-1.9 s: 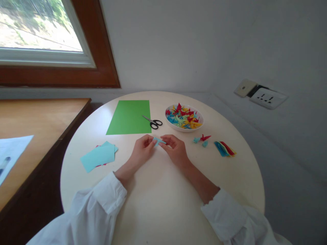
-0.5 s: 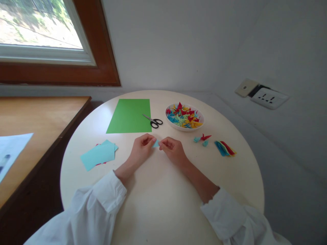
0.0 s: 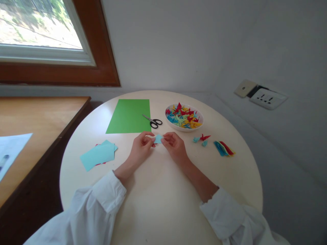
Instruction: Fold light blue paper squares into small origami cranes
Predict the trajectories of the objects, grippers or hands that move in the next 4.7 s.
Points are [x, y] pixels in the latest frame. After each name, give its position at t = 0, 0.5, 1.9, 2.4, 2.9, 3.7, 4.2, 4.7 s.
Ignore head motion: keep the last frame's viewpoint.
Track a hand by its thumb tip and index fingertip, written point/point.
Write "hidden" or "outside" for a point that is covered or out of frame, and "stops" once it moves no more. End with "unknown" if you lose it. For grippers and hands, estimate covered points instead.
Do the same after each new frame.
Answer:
left hand: [157, 139]/[155, 136] [158, 140]/[157, 139] [159, 141]/[158, 141] [159, 142]/[157, 142] [158, 142]/[157, 143] [158, 143]/[157, 141] stops

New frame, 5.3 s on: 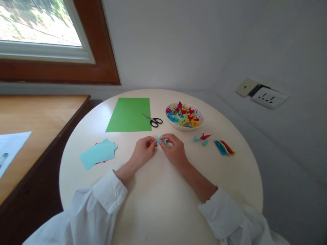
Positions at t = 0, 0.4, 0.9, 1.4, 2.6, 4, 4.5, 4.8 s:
left hand: [157, 142]/[158, 146] [158, 143]/[159, 147] [157, 143]/[157, 149] [158, 142]/[157, 134] [156, 139]/[155, 139] stops

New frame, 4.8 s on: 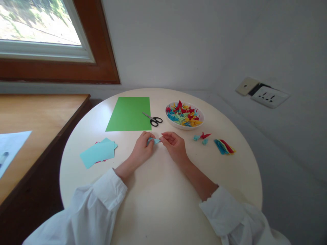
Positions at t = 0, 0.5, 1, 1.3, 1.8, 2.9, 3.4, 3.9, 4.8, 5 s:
right hand: [160, 138]/[162, 135] [159, 140]/[161, 136] [160, 139]/[161, 136] [160, 139]/[161, 137] [158, 140]/[159, 136] [160, 140]/[160, 137] [160, 140]/[159, 138] [160, 141]/[156, 142] [162, 138]/[163, 136] [162, 137]/[163, 138]

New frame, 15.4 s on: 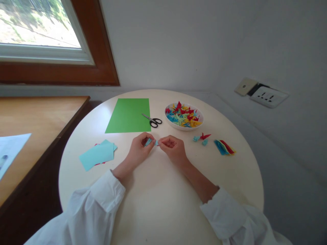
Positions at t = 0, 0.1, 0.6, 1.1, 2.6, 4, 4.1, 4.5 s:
right hand: [158, 143]/[160, 144] [158, 143]/[160, 145] [158, 141]/[161, 141] [159, 141]/[161, 140] [160, 140]/[160, 138] stops

